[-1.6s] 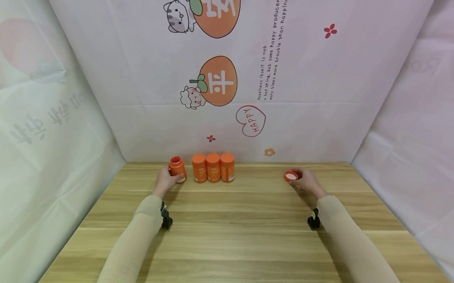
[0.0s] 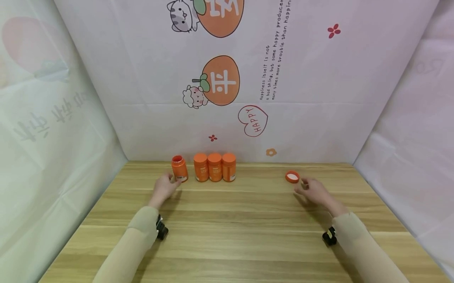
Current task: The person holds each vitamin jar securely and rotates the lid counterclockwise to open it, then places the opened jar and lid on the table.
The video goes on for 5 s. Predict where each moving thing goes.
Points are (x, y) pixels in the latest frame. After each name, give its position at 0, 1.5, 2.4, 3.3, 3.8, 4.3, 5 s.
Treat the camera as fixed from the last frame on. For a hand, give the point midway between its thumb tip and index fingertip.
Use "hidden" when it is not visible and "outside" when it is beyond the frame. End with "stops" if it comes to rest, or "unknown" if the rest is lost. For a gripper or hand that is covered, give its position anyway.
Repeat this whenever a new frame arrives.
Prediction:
left hand: (181, 179) (197, 181) (202, 176) (206, 171) (206, 171) (206, 172) (206, 177)
right hand: (302, 183) (283, 193) (274, 193) (269, 193) stops

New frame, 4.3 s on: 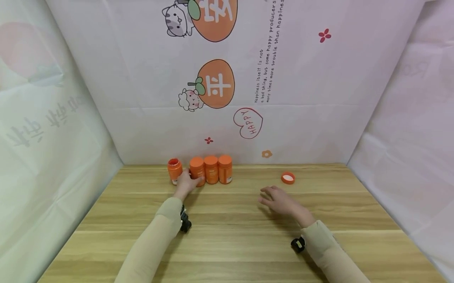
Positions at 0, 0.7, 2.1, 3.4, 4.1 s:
orange vitamin jar: (197, 173) (198, 179) (207, 185) (222, 188) (227, 188)
orange jar lid: (196, 161) (197, 165) (212, 172) (229, 178) (235, 182)
left hand: (202, 175) (203, 179) (212, 186) (226, 191) (231, 193)
right hand: (265, 194) (262, 193) (256, 191) (253, 186) (249, 182)

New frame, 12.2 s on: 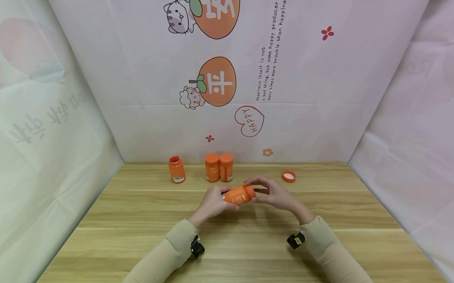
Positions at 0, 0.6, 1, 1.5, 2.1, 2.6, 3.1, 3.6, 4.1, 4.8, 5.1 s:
right hand: (254, 193) (253, 182) (251, 184) (253, 187) (251, 187) (252, 189) (254, 191) (252, 185) stops

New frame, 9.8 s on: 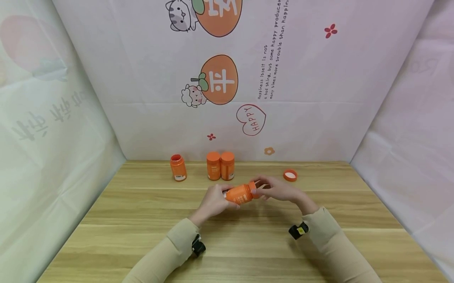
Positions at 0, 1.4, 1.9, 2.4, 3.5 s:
orange vitamin jar: (238, 194) (238, 193) (237, 192) (233, 188) (219, 184)
orange jar lid: (254, 189) (256, 187) (257, 186) (257, 186) (266, 189)
left hand: (242, 197) (242, 197) (241, 197) (236, 193) (225, 188)
right hand: (255, 188) (257, 188) (259, 187) (260, 188) (269, 189)

